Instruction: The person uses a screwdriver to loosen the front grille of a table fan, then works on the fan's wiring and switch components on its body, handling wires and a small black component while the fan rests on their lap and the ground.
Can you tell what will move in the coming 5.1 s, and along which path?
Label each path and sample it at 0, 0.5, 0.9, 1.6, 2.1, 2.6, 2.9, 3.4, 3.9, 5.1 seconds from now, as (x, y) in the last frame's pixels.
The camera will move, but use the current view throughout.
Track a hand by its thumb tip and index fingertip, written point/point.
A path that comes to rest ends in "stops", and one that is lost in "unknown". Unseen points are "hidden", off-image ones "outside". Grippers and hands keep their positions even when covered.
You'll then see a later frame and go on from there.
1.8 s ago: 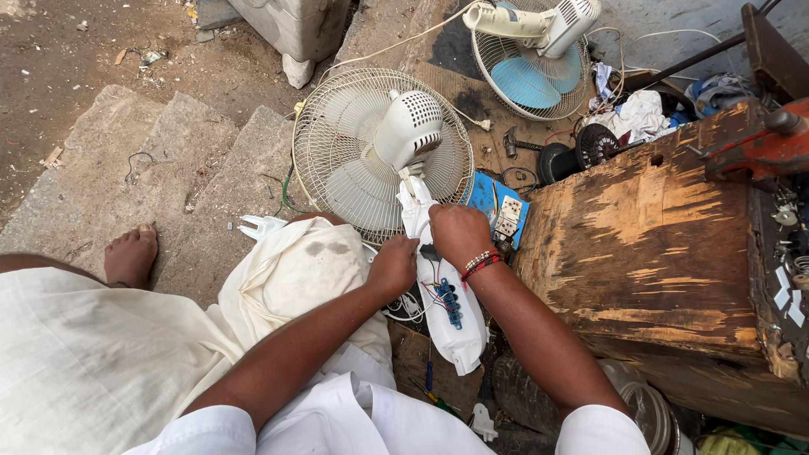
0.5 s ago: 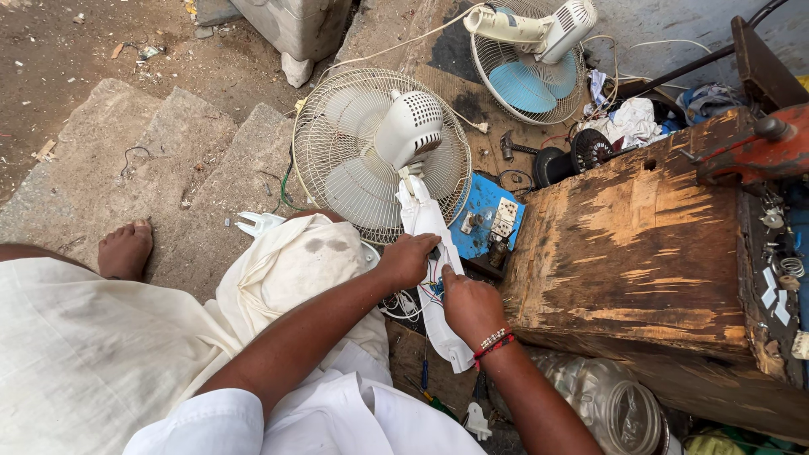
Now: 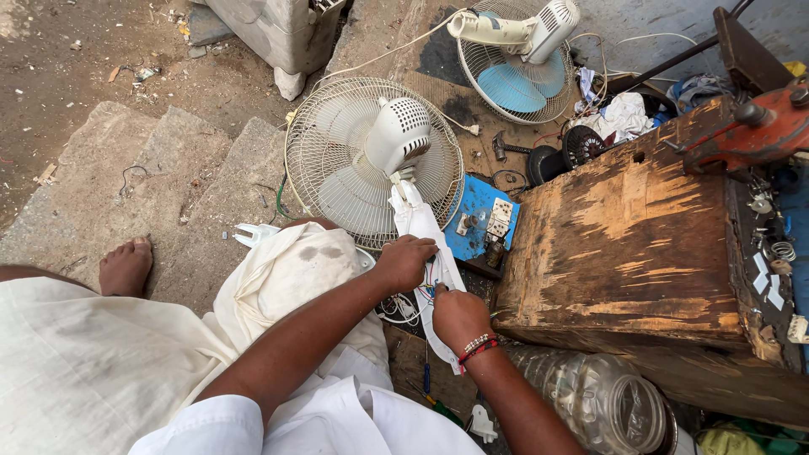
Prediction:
white motor cable with colored leads: hidden hidden hidden (401, 270) (400, 276) (390, 256) (397, 260) (405, 274) (411, 265) (384, 265)
left hand: (420, 264)/(438, 247) (401, 297)/(422, 277) (419, 301)/(420, 282) (407, 282)/(406, 266) (397, 277)/(389, 267) (392, 258)/(398, 270) (400, 262)/(405, 278) (401, 256)/(411, 266) (396, 260)/(405, 253) (375, 275)/(381, 265)
right hand: (445, 301)/(444, 293) (421, 302)/(427, 298) (421, 296)/(427, 294) (404, 274)/(405, 267) (401, 271)/(395, 268) (396, 303)/(396, 278) (396, 296)/(404, 289) (412, 293)/(417, 280) (406, 288)/(409, 276) (385, 279)/(386, 277)

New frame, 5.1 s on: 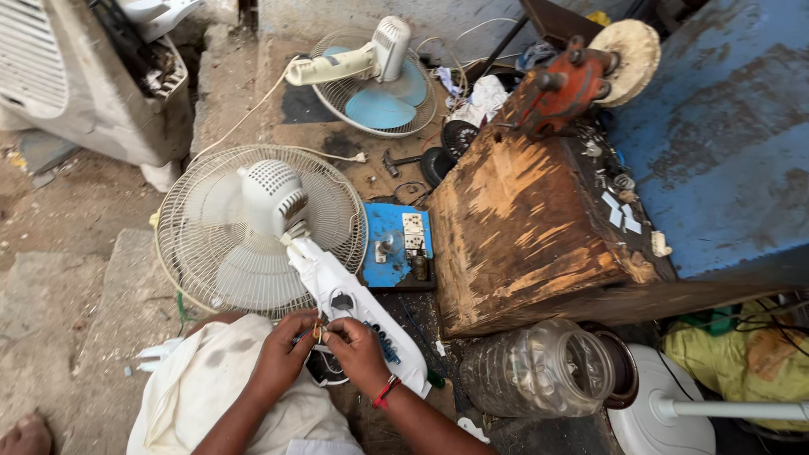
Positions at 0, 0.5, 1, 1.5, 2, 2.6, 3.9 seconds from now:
white motor cable with colored leads: (320, 322) (326, 329) (341, 320) (334, 324) (332, 324) (337, 323) (334, 335)
left hand: (314, 336)/(318, 324) (315, 341)/(320, 323) (335, 332)/(325, 305) (326, 331)/(328, 325) (323, 327)/(324, 320) (334, 328)/(334, 329) (325, 346)/(322, 340)
right hand: (325, 336)/(327, 333) (336, 337)/(333, 331) (353, 331)/(348, 324) (341, 338)/(341, 331) (342, 333)/(340, 330) (344, 325)/(341, 326) (334, 346)/(331, 346)

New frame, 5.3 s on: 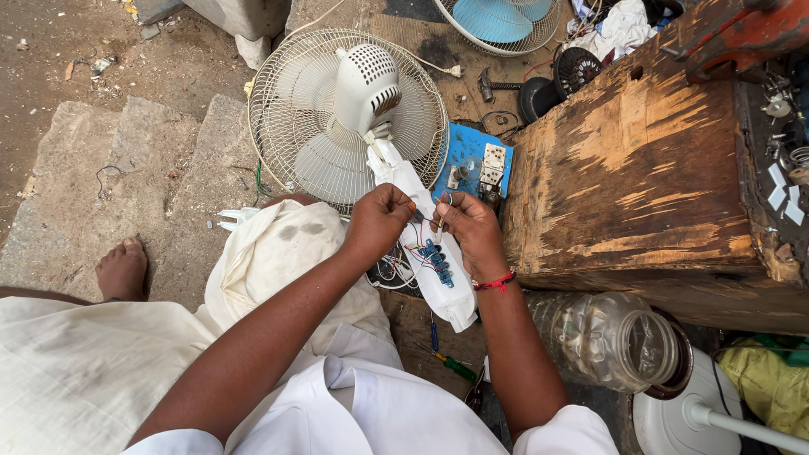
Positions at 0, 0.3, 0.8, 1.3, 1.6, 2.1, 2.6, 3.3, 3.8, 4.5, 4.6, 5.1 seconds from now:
white power cord with stripped wire ends: (393, 270) (393, 270) (398, 273) (398, 268) (397, 279) (397, 279) (397, 279) (397, 279) (397, 279) (374, 253) (374, 251) (375, 247)
white motor cable with colored leads: (441, 221) (440, 226) (455, 228) (454, 230) (457, 227) (453, 228) (452, 226) (453, 226) (461, 225) (462, 229) (464, 223) (380, 182)
left hand: (413, 207)/(408, 209) (412, 198)/(408, 211) (390, 252)/(388, 252) (399, 224)/(402, 238) (410, 224)/(412, 237) (424, 234)/(416, 243) (428, 241)/(426, 247) (430, 245)/(431, 247) (411, 245)/(409, 249) (373, 234)/(373, 240) (375, 237)/(377, 242) (376, 247)/(378, 249)
right hand: (444, 206)/(441, 204) (440, 212)/(437, 211) (460, 206)/(458, 206) (460, 212)/(457, 210) (456, 222)/(451, 221) (455, 212)/(452, 211) (457, 210)/(451, 208) (456, 209)/(451, 208) (467, 207)/(463, 208) (464, 207)/(457, 203) (476, 195)/(472, 188) (429, 245)/(427, 236)

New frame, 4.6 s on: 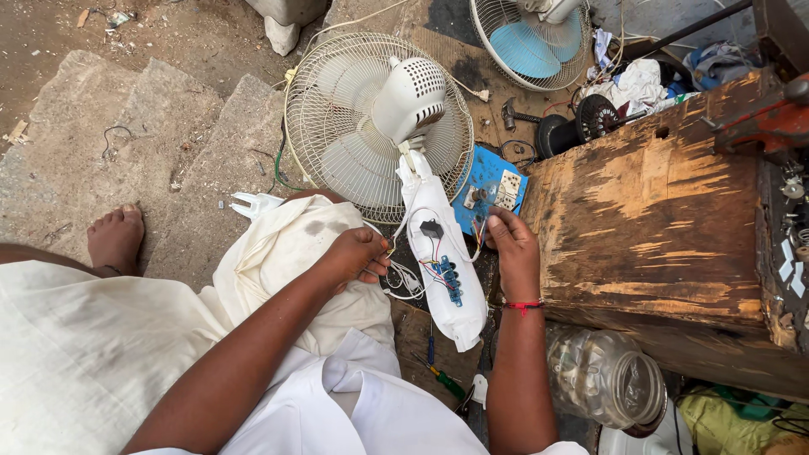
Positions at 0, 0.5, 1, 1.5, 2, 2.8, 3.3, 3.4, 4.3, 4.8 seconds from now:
white motor cable with colored leads: (479, 244) (410, 192) stops
left hand: (385, 244)/(386, 248) (385, 254)/(386, 255) (376, 258)/(379, 259) (364, 254)/(365, 259) (361, 246)/(361, 250) stops
right hand: (493, 219)/(488, 211) (444, 261)/(442, 251) (395, 252)/(392, 257) (383, 260)/(386, 258) (380, 259)/(385, 259) (378, 264)/(380, 260) (375, 263)/(376, 263) (375, 262)/(376, 264) (380, 268)/(379, 270) (381, 268)/(379, 271)

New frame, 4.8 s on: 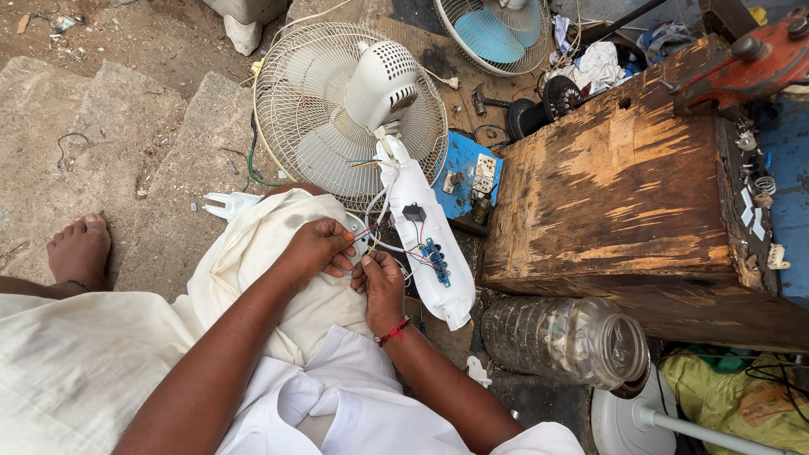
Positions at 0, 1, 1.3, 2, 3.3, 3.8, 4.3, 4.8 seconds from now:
white power cord with stripped wire ends: (370, 241) (372, 232) (363, 222) (373, 234) stops
left hand: (349, 238)/(350, 241) (356, 232)/(358, 235) (362, 219)/(361, 224) (370, 214)/(372, 223) (377, 230)/(372, 231) stops
right hand: (367, 258)/(366, 261) (392, 241)/(389, 240) (360, 216)/(363, 205) (385, 241)/(379, 228) (384, 242)/(384, 238) (387, 236)/(392, 231) stops

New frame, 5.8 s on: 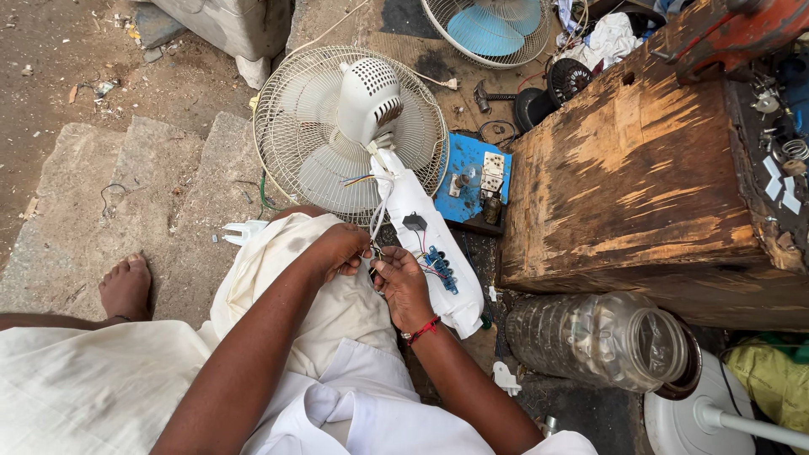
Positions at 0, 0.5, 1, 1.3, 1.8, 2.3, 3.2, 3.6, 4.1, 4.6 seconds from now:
right hand: (380, 265)/(385, 253) (370, 268)/(375, 254) (378, 265)/(378, 265) (378, 253)/(373, 258) (367, 260)/(372, 259) (370, 261)/(370, 263) (365, 267)/(369, 267) (379, 260)/(375, 263) (380, 241)/(376, 248) (375, 245)/(373, 247)

